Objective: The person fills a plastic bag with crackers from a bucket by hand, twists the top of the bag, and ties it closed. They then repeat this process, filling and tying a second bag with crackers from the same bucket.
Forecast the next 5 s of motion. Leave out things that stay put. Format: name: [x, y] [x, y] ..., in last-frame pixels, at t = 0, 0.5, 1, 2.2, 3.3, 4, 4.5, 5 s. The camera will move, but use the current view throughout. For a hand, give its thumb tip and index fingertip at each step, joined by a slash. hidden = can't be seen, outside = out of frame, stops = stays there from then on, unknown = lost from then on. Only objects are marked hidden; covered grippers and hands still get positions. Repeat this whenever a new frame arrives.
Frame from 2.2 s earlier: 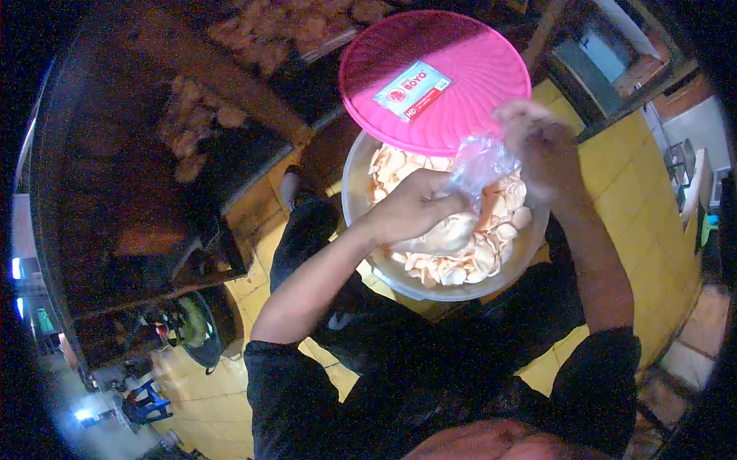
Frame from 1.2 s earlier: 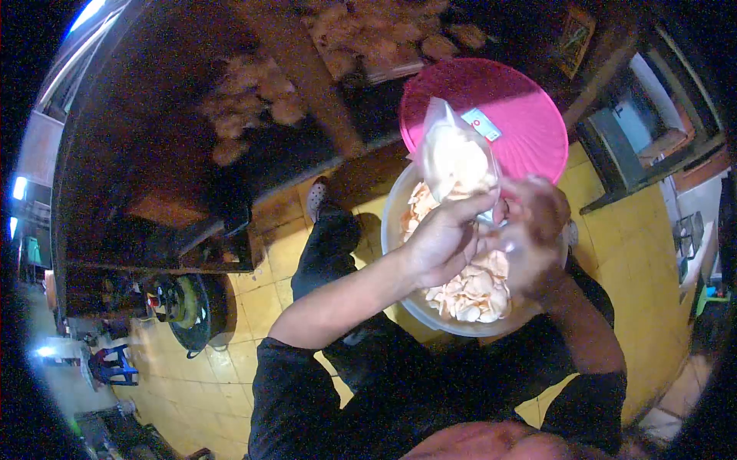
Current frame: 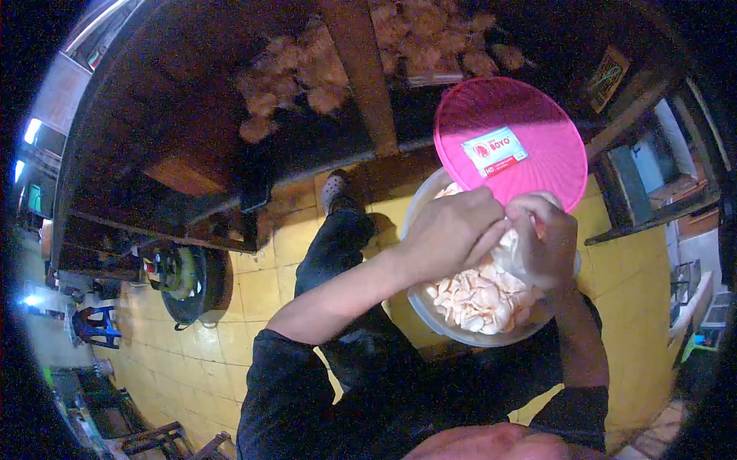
clear plastic bag of crackers: [518, 247] [509, 226] [505, 240] [480, 247] [491, 232] [253, 115] hidden hidden
BOYO packet of plastic bags: [494, 152] [494, 152] [494, 152] [494, 152] [494, 152] [494, 152] [494, 152] [510, 157]
left hand: [501, 227]/[499, 215] [509, 211]/[502, 198] [503, 203]/[506, 190] [478, 219]/[467, 211] [483, 227]/[491, 213] [264, 113]/[252, 110] [460, 184]/[464, 170] [482, 161]/[493, 152]
right hand: [507, 226]/[509, 210] [515, 200]/[514, 187] [519, 199]/[519, 201] [495, 218]/[492, 204] [516, 207]/[503, 214] [496, 300]/[497, 271] [504, 293]/[501, 290] [564, 350]/[559, 333]

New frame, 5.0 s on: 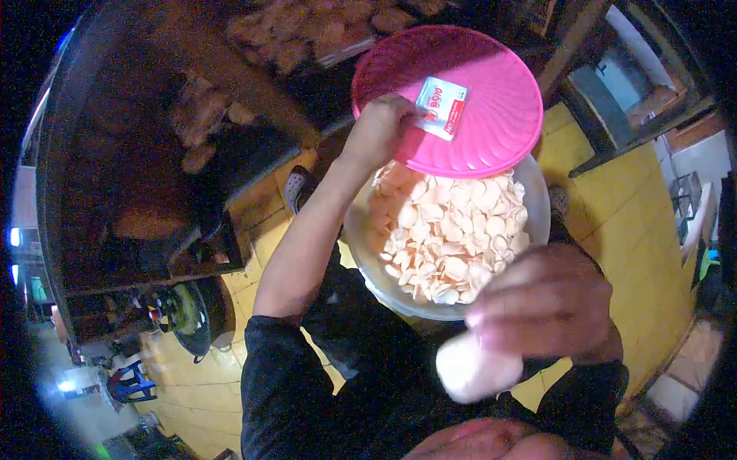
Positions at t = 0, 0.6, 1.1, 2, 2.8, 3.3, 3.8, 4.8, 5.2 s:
clear plastic bag for crackers: hidden hidden hidden [444, 140] [458, 110] [471, 111] [446, 102] [425, 163] [415, 154]
BOYO packet of plastic bags: [440, 108] [450, 127] [446, 138] [443, 137] [440, 104] [422, 100] [412, 78] [418, 106] [418, 106]
left hand: [408, 122]/[418, 108] [431, 121]/[429, 112] [434, 142]/[441, 121] [428, 124]/[425, 115] [430, 120]/[431, 110] [403, 110]/[405, 100] [389, 105]/[367, 77] [414, 137]/[410, 133] [405, 134]/[400, 120]
right hand: [504, 349]/[478, 337] [466, 154]/[460, 129] [458, 123]/[457, 115] [447, 135]/[443, 113] [483, 100]/[469, 91] [517, 84]/[519, 82] [502, 126]/[492, 87] [449, 144]/[465, 145] [452, 149]/[463, 147]

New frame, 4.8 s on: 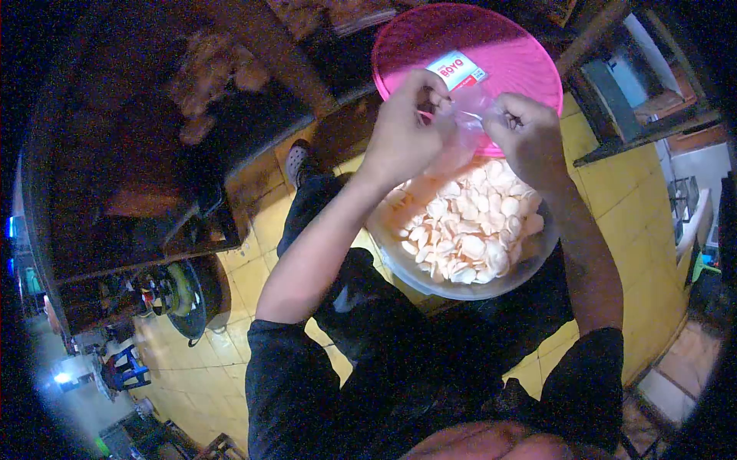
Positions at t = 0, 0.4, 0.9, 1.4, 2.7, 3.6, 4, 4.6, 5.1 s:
clear plastic bag for crackers: [459, 136] [448, 126] [438, 135] [446, 157] [466, 209] [456, 201] [460, 210] [455, 214] [464, 205]
handful of crackers: hidden hidden hidden hidden [509, 158] [504, 152] [502, 177] [500, 188] [490, 175]
left hand: [450, 108]/[446, 104] [441, 105]/[436, 91] [434, 149]/[441, 125] [426, 155]/[442, 154] [467, 167]/[482, 144] [486, 176]/[488, 137] [476, 180]/[488, 141] [497, 171]/[494, 147] [476, 181]/[487, 147]
right hand: [483, 119]/[498, 121] [485, 125]/[496, 123] [494, 179]/[504, 179] [495, 206]/[493, 175] [511, 157]/[519, 131] [506, 163]/[507, 134] [491, 170]/[491, 150] [495, 171]/[494, 153] [485, 186]/[478, 160]

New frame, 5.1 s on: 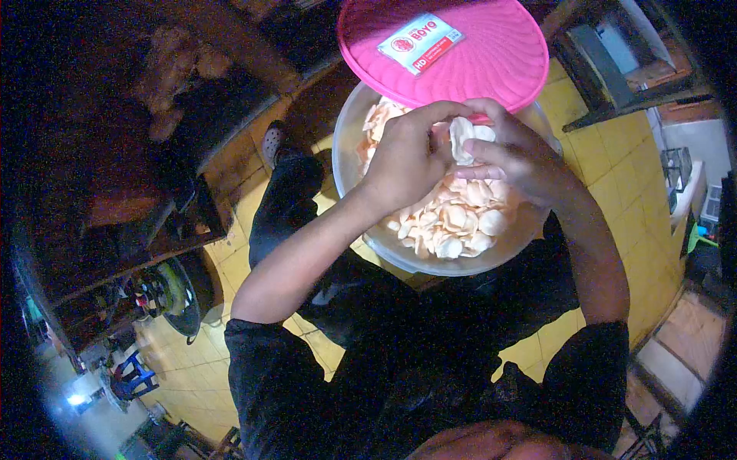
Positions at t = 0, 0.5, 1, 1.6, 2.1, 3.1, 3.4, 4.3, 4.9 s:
clear plastic bag for crackers: [443, 175] [440, 172] [433, 141] [455, 147] [454, 158] [451, 171] [440, 171] [457, 169] [432, 141]
handful of crackers: hidden hidden hidden [507, 132] [490, 120] [487, 158] [485, 154] [469, 153] hidden
left hand: [456, 148]/[465, 110] [445, 126]/[455, 125] [418, 98]/[424, 102] [455, 116]/[449, 114] [462, 129]/[463, 112] [472, 143]/[468, 122] [450, 129]/[456, 118] [469, 156]/[475, 141] [411, 118]/[432, 105]
right hand: [466, 153]/[456, 124] [469, 150]/[467, 95] [480, 223]/[467, 192] [512, 134]/[505, 96] [480, 123]/[493, 87] [476, 151]/[468, 123] [467, 153]/[467, 120] [487, 151]/[476, 101] [491, 115]/[482, 96]

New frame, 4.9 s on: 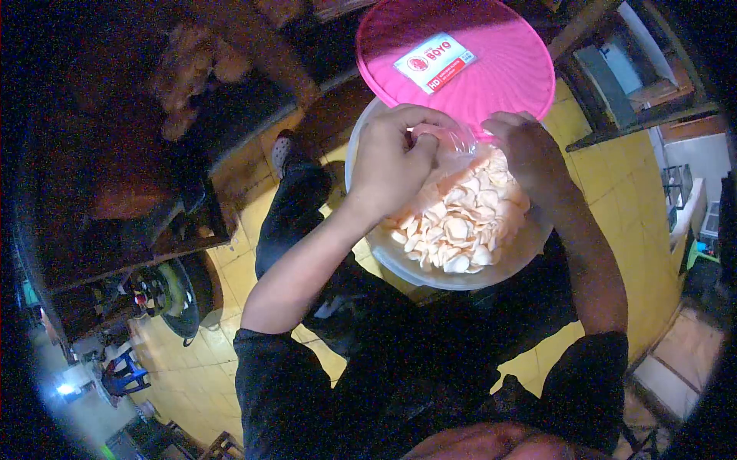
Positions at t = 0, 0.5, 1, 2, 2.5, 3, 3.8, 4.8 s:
clear plastic bag for crackers: [444, 159] [462, 178] [430, 158] [471, 171] [464, 175] [470, 186] [457, 199] [441, 130]
handful of crackers: hidden hidden hidden [482, 145] [466, 152] hidden hidden hidden
left hand: [426, 136]/[445, 125] [448, 144]/[463, 126] [415, 130]/[433, 113] [468, 174]/[476, 120] [459, 155]/[471, 128] [469, 163]/[479, 121] [467, 168]/[478, 168] [454, 123]/[511, 150]
right hand: [499, 136]/[491, 117] [482, 142]/[498, 140] [475, 223]/[468, 219] [500, 148]/[497, 132] [484, 162]/[484, 139] [469, 171]/[472, 147] [510, 121]/[501, 95] [448, 175]/[436, 127]

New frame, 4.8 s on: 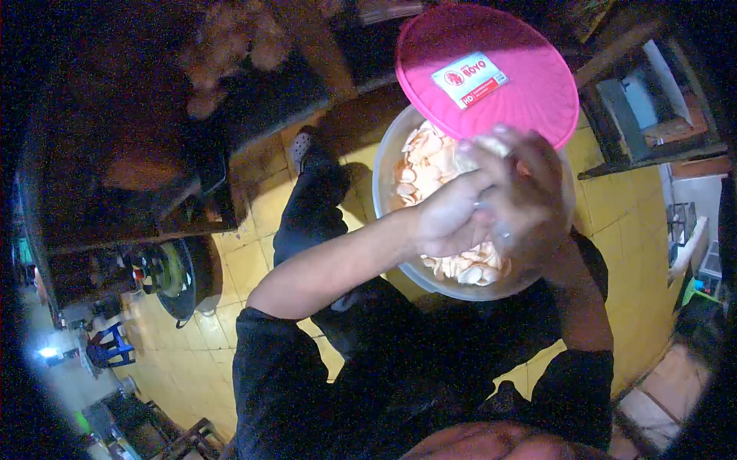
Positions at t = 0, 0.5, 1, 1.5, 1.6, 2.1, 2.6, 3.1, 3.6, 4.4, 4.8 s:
clear plastic bag for crackers: [484, 155] [445, 74] [523, 95] [505, 179] [505, 180] [521, 149] [520, 147] [516, 185] [513, 158] [512, 167] [500, 163]
left hand: [496, 150]/[543, 183] [482, 117]/[487, 136] [499, 123]/[507, 150] [490, 154]/[486, 143] [491, 154]/[487, 144] [510, 136]/[498, 123] [514, 140]/[509, 121] [515, 151]/[517, 128] [515, 138]/[511, 115] [501, 153]/[506, 138] [495, 151]/[482, 135]
right hand: [485, 199]/[483, 154] [515, 145]/[514, 139] [520, 141]/[532, 126] [505, 149]/[504, 138] [509, 135]/[513, 131] [514, 127]/[521, 108] [533, 118]/[530, 107] [519, 143]/[525, 140] [529, 126]/[528, 117] [511, 142]/[509, 136] [497, 151]/[499, 138]

